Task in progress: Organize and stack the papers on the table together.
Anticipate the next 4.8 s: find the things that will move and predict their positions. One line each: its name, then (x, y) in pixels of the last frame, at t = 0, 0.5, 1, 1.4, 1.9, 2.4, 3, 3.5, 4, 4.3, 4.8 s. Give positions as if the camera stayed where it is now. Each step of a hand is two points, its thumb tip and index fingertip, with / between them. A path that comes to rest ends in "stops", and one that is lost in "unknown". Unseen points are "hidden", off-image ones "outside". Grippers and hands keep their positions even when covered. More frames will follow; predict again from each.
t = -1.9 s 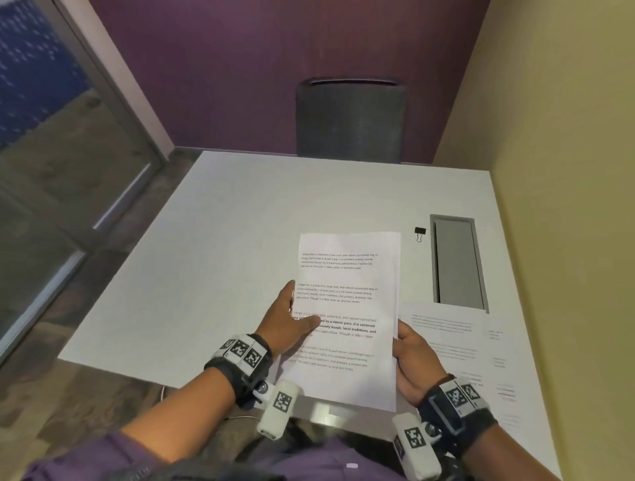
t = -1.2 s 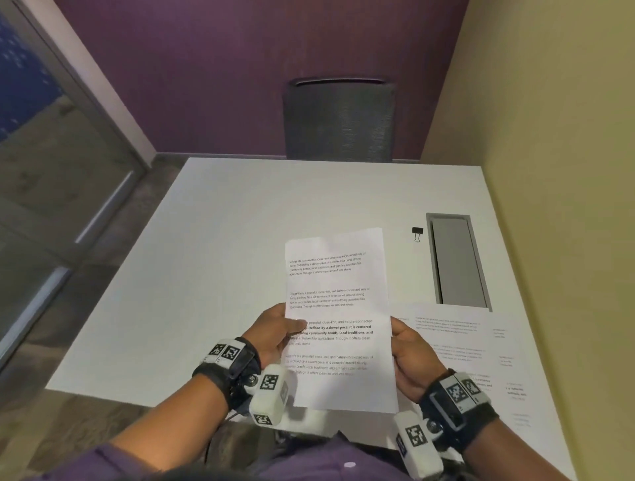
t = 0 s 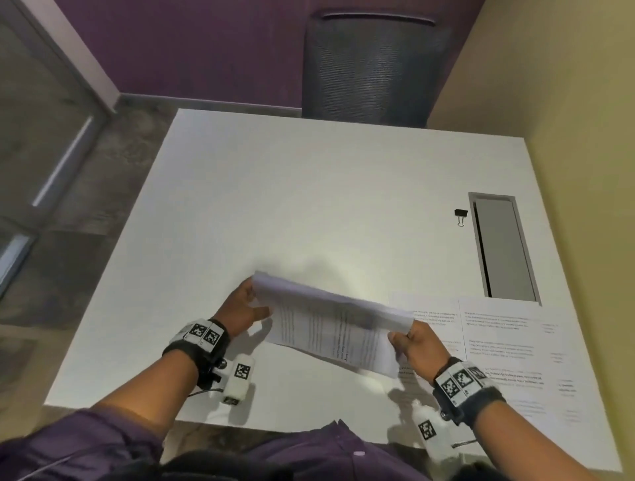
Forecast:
stack of printed papers: (331, 327) (326, 307) (327, 317) (336, 328) (402, 362) (508, 373) (490, 374) (441, 371) (447, 379) (438, 374) (415, 359)
printed paper sheet: (508, 362) (508, 362) (508, 362) (508, 362) (508, 362) (508, 362) (508, 362) (504, 366) (499, 369) (500, 358) (465, 342)
left hand: (270, 313)/(269, 281) (269, 315)/(275, 306) (269, 327)/(275, 325) (278, 333)/(283, 329) (335, 315)/(349, 319) (457, 331)/(435, 287) (440, 386)/(447, 375) (401, 391)/(409, 381) (407, 398)/(416, 392) (401, 397)/(410, 384) (396, 385)/(404, 370)
right hand: (392, 335)/(384, 339) (383, 345)/(376, 343) (380, 355)/(382, 366) (391, 376)/(390, 380) (485, 380)/(511, 349) (564, 391)/(552, 391) (536, 401)/(523, 385) (543, 397)/(565, 383) (543, 402)/(547, 393) (555, 381)/(547, 372) (537, 357)/(527, 348)

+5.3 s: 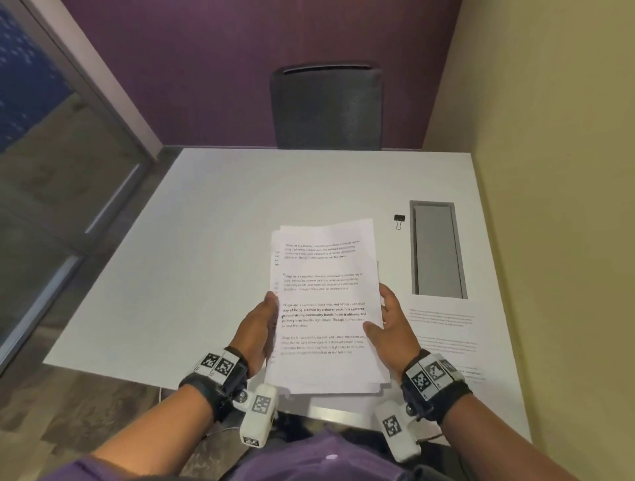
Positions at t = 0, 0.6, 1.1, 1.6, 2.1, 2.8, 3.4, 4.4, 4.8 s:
stack of printed papers: (325, 305) (274, 289) (274, 293) (272, 284) (249, 250) (217, 291) (219, 297) (232, 294) (282, 307)
left hand: (281, 304)/(293, 307) (239, 285)/(249, 282) (238, 283)/(248, 287) (234, 283)/(243, 272) (220, 279)/(223, 269) (163, 280)/(168, 260) (171, 300)/(182, 292) (178, 281)/(195, 271) (237, 276)/(255, 281)
right hand: (366, 326)/(371, 286) (302, 305)/(311, 284) (299, 306)/(303, 283) (304, 287)/(307, 267) (288, 294)/(287, 276) (264, 300)/(259, 295) (254, 320)/(256, 317) (279, 308)/(309, 287) (324, 310)/(318, 297)

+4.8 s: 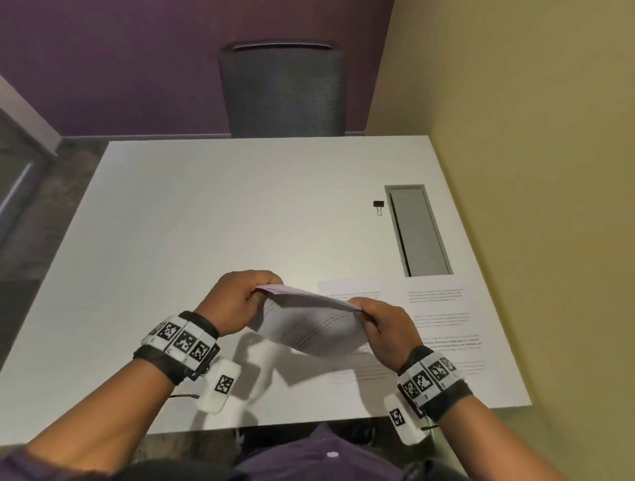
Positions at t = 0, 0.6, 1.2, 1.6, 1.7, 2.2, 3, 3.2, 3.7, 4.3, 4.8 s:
stack of printed papers: (313, 320) (351, 289) (363, 305) (373, 312) (374, 317) (361, 329) (377, 317) (374, 317) (356, 321) (441, 325) (439, 327)
printed paper sheet: (446, 330) (446, 330) (446, 330) (454, 337) (453, 335) (434, 328) (368, 315) hidden hidden hidden hidden
printed paper sheet: (357, 352) hidden hidden hidden hidden hidden hidden hidden hidden (352, 337) (358, 344)
left hand: (253, 294)/(279, 297) (309, 299)/(309, 281) (325, 312)/(335, 303) (339, 325)/(347, 314) (341, 332)/(349, 322) (329, 350)/(336, 337) (341, 341)/(347, 323) (324, 316)/(343, 318) (316, 324)/(322, 317) (343, 338)/(313, 337) (330, 352)/(314, 336)
right hand: (357, 315)/(345, 302) (394, 303)/(387, 296) (405, 317)/(398, 312) (472, 336)/(492, 328) (472, 341)/(495, 332) (472, 335)/(473, 332) (414, 301)/(407, 302) (411, 302)/(407, 305) (390, 320)/(381, 303) (476, 336)/(470, 329) (471, 333)/(466, 327)

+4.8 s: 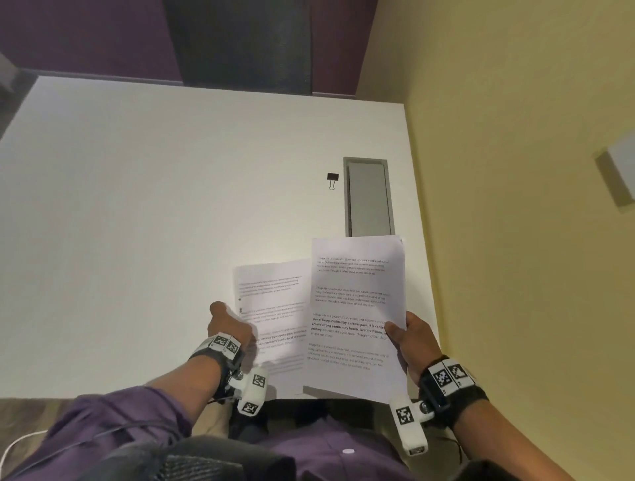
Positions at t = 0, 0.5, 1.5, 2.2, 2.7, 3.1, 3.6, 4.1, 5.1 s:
stack of printed papers: (357, 315) (323, 291) (150, 306) (122, 252) (133, 240) (141, 252) (159, 258) (160, 264) (177, 264)
printed paper sheet: (276, 325) (206, 291) (138, 305) hidden hidden hidden hidden hidden hidden
left hand: (247, 330)/(231, 313) (146, 289)/(158, 290) (103, 299)/(102, 260) (82, 271)/(84, 252) (63, 254)/(44, 244) (63, 253)/(74, 235) (86, 262)/(95, 256) (92, 276)/(107, 270) (111, 281)/(119, 280)
right hand: (387, 325)/(384, 318) (352, 296)/(347, 288) (161, 334)/(162, 299) (187, 262)/(174, 271) (165, 267)/(168, 265) (193, 264)/(179, 255) (197, 287)/(193, 277) (201, 292)/(190, 287) (214, 297)/(211, 301)

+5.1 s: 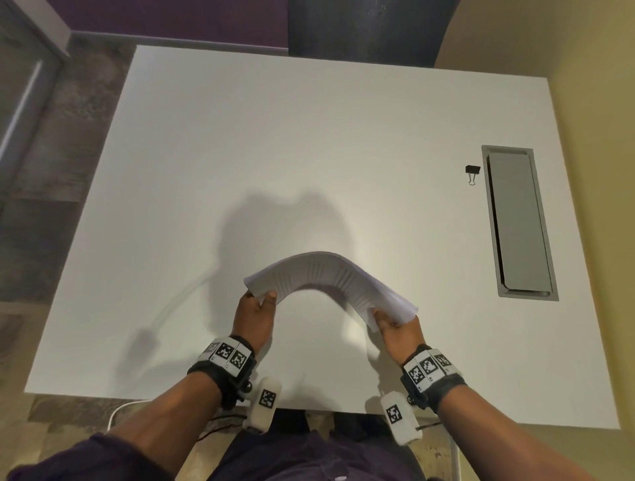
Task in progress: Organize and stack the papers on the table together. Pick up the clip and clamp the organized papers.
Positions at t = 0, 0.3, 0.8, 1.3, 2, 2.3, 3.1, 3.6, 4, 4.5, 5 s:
stack of printed papers: (327, 271) (328, 280) (354, 284) (393, 298) (347, 237) (339, 234) (345, 220) stops
black binder clip: (472, 171) (472, 171) (472, 171) (472, 171) (472, 171) (472, 171) (472, 171) (472, 171) (472, 171) (443, 178) (408, 203)
left hand: (271, 291)/(273, 288) (272, 299)/(276, 309) (257, 271)/(286, 267) (314, 243)/(318, 209) (291, 242)/(306, 229) (293, 232)/(305, 222) (312, 211)/(310, 213) (299, 243)/(286, 198) (281, 255)/(287, 196) stops
right hand: (378, 312)/(376, 316) (379, 316)/(378, 325) (425, 284)/(462, 237) (437, 280)/(419, 275) (387, 260)/(390, 277) (377, 256)/(378, 268) (377, 224)/(383, 220) (415, 215)/(434, 194) (430, 203)/(458, 163) (423, 206)/(433, 182) (407, 219)/(416, 193)

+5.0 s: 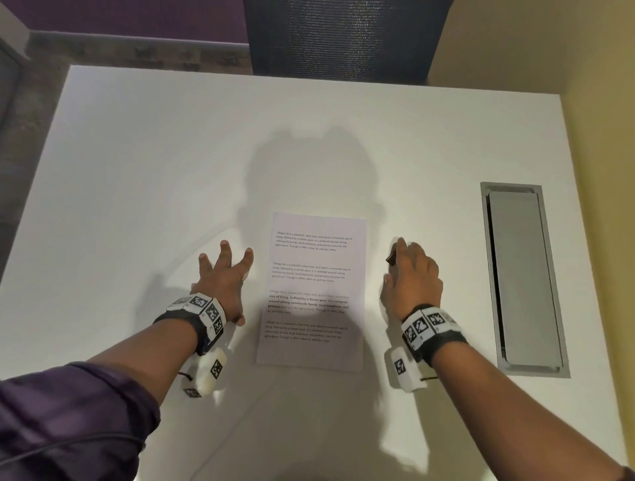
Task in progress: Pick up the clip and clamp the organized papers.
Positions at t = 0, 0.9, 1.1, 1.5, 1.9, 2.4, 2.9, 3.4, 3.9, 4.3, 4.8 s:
black binder clip: (393, 255) (358, 325) (318, 332) (268, 354) (293, 391) (352, 467) outside outside outside (269, 419) (305, 309)
left hand: (242, 328)/(249, 250) (244, 328)/(235, 298) (263, 346)/(265, 319) (252, 366)/(253, 359) (273, 412)/(277, 397) outside outside outside outside (272, 450)/(257, 414) (270, 328)/(266, 283)
right hand: (390, 280)/(401, 248) (355, 337)/(358, 323) (317, 353)/(318, 328) (267, 396)/(274, 369) (299, 447)/(289, 438) outside outside outside outside (270, 459)/(283, 398) (303, 312)/(307, 300)

